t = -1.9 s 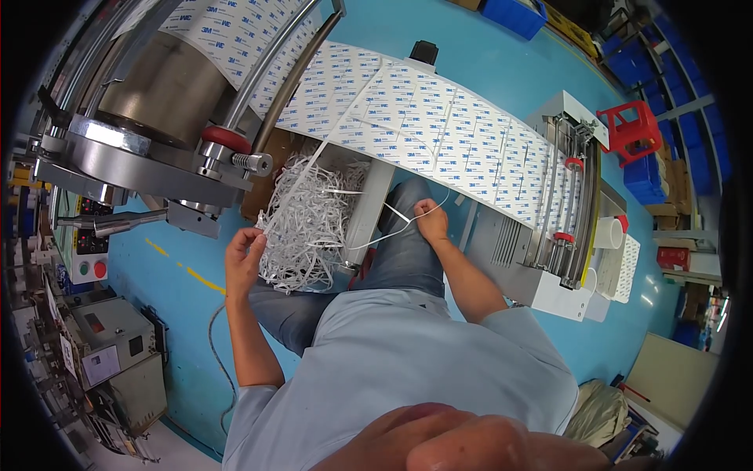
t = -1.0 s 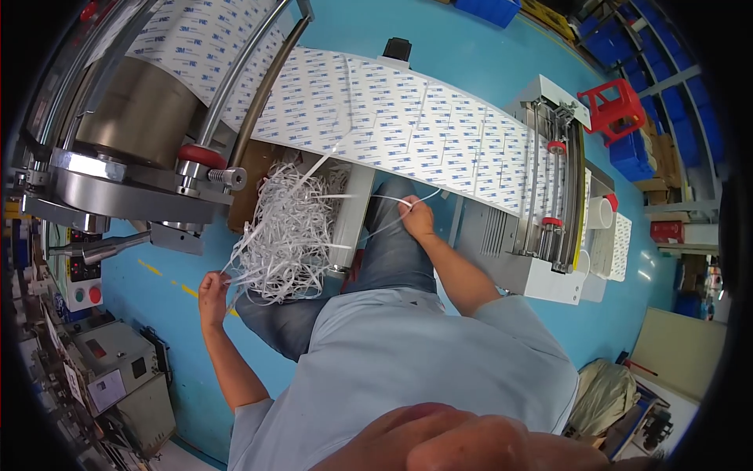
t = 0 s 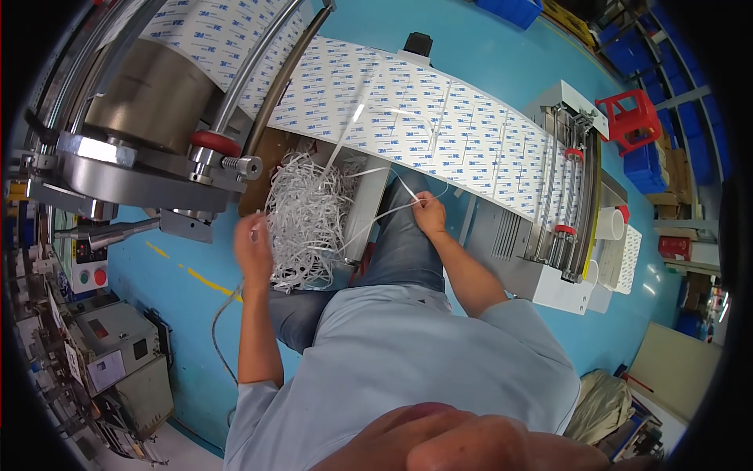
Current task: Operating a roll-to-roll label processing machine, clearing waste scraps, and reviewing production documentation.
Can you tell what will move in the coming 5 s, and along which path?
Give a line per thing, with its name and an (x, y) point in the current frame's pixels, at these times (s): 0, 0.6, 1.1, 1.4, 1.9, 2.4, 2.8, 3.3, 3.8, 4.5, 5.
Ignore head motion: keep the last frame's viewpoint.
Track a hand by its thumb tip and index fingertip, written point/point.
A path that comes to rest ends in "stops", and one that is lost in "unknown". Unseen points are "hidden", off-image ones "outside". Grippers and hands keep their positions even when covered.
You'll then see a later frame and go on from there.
wide white waste strip: (338, 147) (338, 147) (345, 160) (312, 149) (306, 143) (304, 147) (318, 155) (293, 151) (292, 167) (287, 171) (305, 177)
thin white waste strip: (414, 203) (413, 218) (420, 218) (411, 195) (407, 203) (407, 203) (410, 195) (401, 196) (380, 210) (369, 194) (369, 223)
left hand: (262, 222)/(258, 215) (350, 174)/(347, 169) (299, 208)/(301, 216) (248, 219)/(255, 228) (243, 228)/(250, 240) (245, 232)/(251, 241) (223, 247)/(228, 257) (214, 258)/(222, 260) (221, 276)/(230, 280) (208, 287)/(215, 294) (209, 285)/(214, 289)
right hand: (415, 201)/(417, 201) (413, 202)/(413, 202) (414, 198)/(415, 199) (413, 199)/(414, 200) (411, 201)/(413, 202) (411, 200)/(413, 202) (414, 201)/(415, 201) (397, 204)/(397, 200) (331, 231)/(325, 216) (344, 241)/(333, 224) (285, 230)/(274, 206)

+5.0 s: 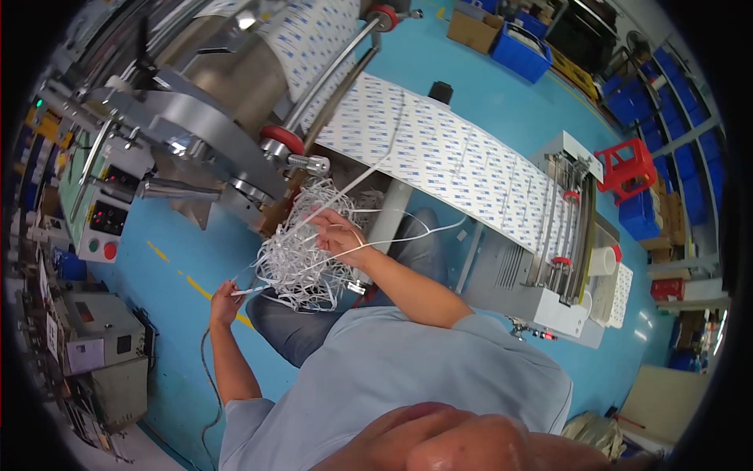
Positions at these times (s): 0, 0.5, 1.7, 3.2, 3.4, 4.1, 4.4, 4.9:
wide white waste strip: (335, 197) (334, 202) (306, 227) (394, 175) (391, 177) (343, 180) (364, 177) (358, 182)
thin white waste strip: (400, 239) (404, 232) (383, 238) (424, 226) (427, 227) (403, 222) (418, 232) (412, 228)
left hand: (226, 281)/(230, 285) (213, 277)/(225, 275) (211, 301)/(216, 304) (371, 189)/(369, 201) (365, 191)/(364, 203) (291, 223)/(292, 230) (286, 223)/(288, 230) (283, 225)/(286, 231)
right hand: (323, 234)/(315, 212) (333, 245)/(329, 233) (308, 235)/(307, 239) (434, 225)/(435, 224) (437, 227)/(436, 226) (426, 227)/(427, 225) (423, 229)/(424, 227) (421, 230)/(422, 229)

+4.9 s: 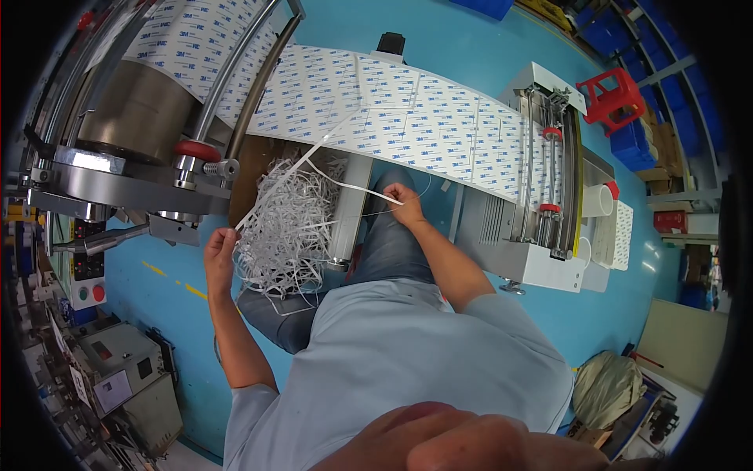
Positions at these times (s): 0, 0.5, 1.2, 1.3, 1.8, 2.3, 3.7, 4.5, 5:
wide white waste strip: (296, 165) (291, 173) (299, 168) (298, 168) (293, 173) (288, 166) (297, 172) (288, 230) (255, 252)
thin white waste strip: (376, 194) (376, 202) (385, 195) (387, 197) (377, 200) (390, 191) (321, 218) (243, 376) (210, 378)
left hand: (230, 231)/(236, 235) (214, 247)/(219, 252) (212, 260)/(217, 265) (211, 260)/(216, 263) (202, 265)/(210, 265) (203, 261)/(211, 266) (212, 286)/(213, 281) (197, 308)/(201, 302) (236, 277)/(234, 271)
right hand: (387, 195)/(387, 193) (383, 194)/(384, 193) (385, 194)/(387, 193) (386, 193)/(387, 192) (385, 197)/(386, 196) (388, 191)/(389, 190) (296, 185)/(291, 185) (261, 238)/(259, 237) (244, 258)/(242, 254)

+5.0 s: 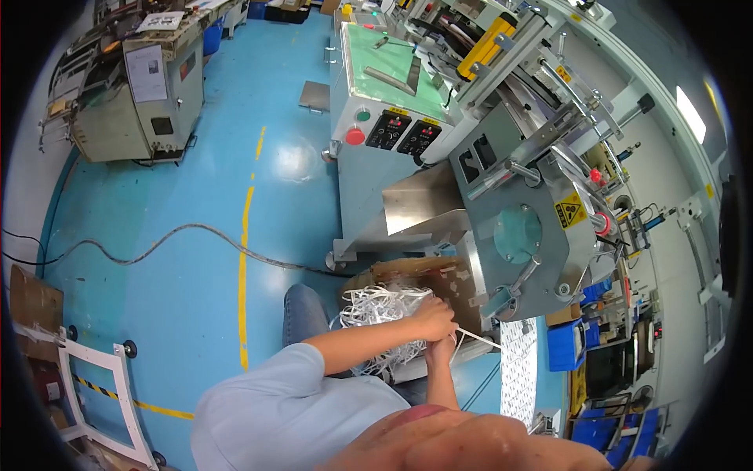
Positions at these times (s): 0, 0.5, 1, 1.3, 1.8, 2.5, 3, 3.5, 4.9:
wide white waste strip: (473, 336) (475, 334) (478, 330) (471, 335) (463, 321) (485, 324) (491, 324) (467, 330) (516, 358)
thin white waste strip: (455, 351) (450, 316) (460, 319) (460, 319) (460, 319) (499, 378) (484, 381) (489, 384) (508, 400)
left hand: (450, 326)/(444, 320) (452, 327)/(448, 328) (461, 322)/(455, 326) (447, 319)/(442, 322) (422, 302)/(418, 303) (431, 295)/(427, 298) (434, 293)/(430, 296) (421, 309)/(428, 296) (502, 358)/(502, 347)
right hand: (446, 322)/(441, 317) (434, 329)/(431, 325) (451, 369)/(440, 353) (464, 393)/(459, 379) (462, 389)/(461, 383) (469, 390)/(467, 388) (470, 386)/(469, 383) (462, 372)/(467, 361) (470, 396)/(473, 389)

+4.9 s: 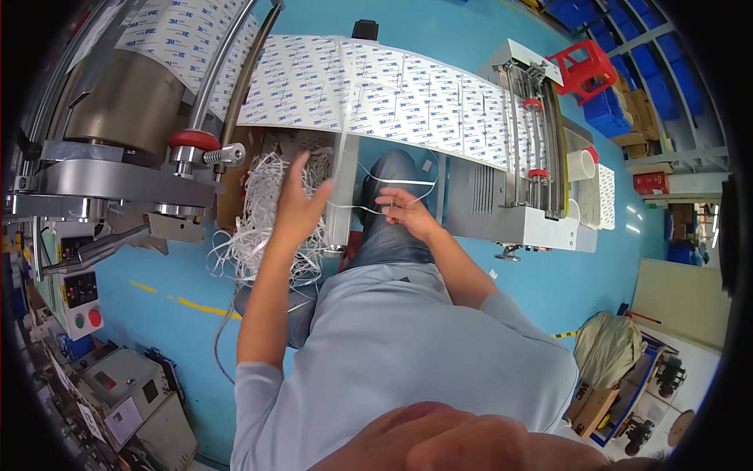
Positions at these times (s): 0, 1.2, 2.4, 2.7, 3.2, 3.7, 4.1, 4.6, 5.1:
wide white waste strip: (344, 141) (288, 151) (257, 203) (253, 198) (246, 216) (249, 171) (261, 154) (258, 160) (277, 166)
thin white waste strip: (406, 200) (382, 186) (260, 367) (260, 367) (302, 295) (338, 213) (356, 194) (361, 186) (372, 180)
left hand: (322, 184)/(308, 165) (241, 222)/(247, 229) (223, 296)/(226, 290) (215, 293)/(220, 289) (200, 311)/(202, 308) (176, 298)/(183, 288) (194, 269)/(200, 268) (211, 275)/(213, 276) (199, 300)/(204, 303)
right hand: (385, 210)/(381, 193) (338, 210)/(331, 189) (384, 206)/(385, 202) (380, 204)/(380, 198) (381, 197)/(380, 191) (379, 186)/(378, 181) (385, 186)/(384, 180) stops

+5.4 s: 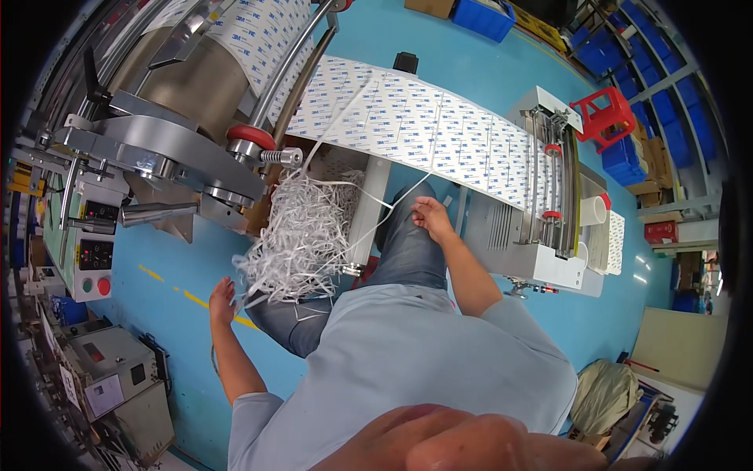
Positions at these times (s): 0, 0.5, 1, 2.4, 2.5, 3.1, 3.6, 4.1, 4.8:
wide white waste strip: (318, 144) (318, 144) (348, 136) (320, 177) (316, 190) (275, 252) (224, 249) (215, 227) hidden
thin white waste strip: (394, 206) (412, 209) (403, 208) (391, 224) (391, 224) hidden hidden hidden hidden
left hand: (221, 278)/(228, 279) (345, 195)/(326, 168) (328, 185)/(332, 195) (263, 267)/(263, 268) (260, 273)/(259, 274) (106, 345)/(99, 340) (72, 321)/(56, 314) (70, 317)/(54, 311) (62, 327)/(52, 316)
right hand: (417, 205)/(417, 200) (420, 205)/(420, 199) (423, 206)/(422, 201) (339, 279)/(334, 257) (310, 273)/(298, 243) (216, 292)/(216, 285) (173, 313)/(171, 309) (164, 286)/(161, 282) (165, 295)/(163, 287)

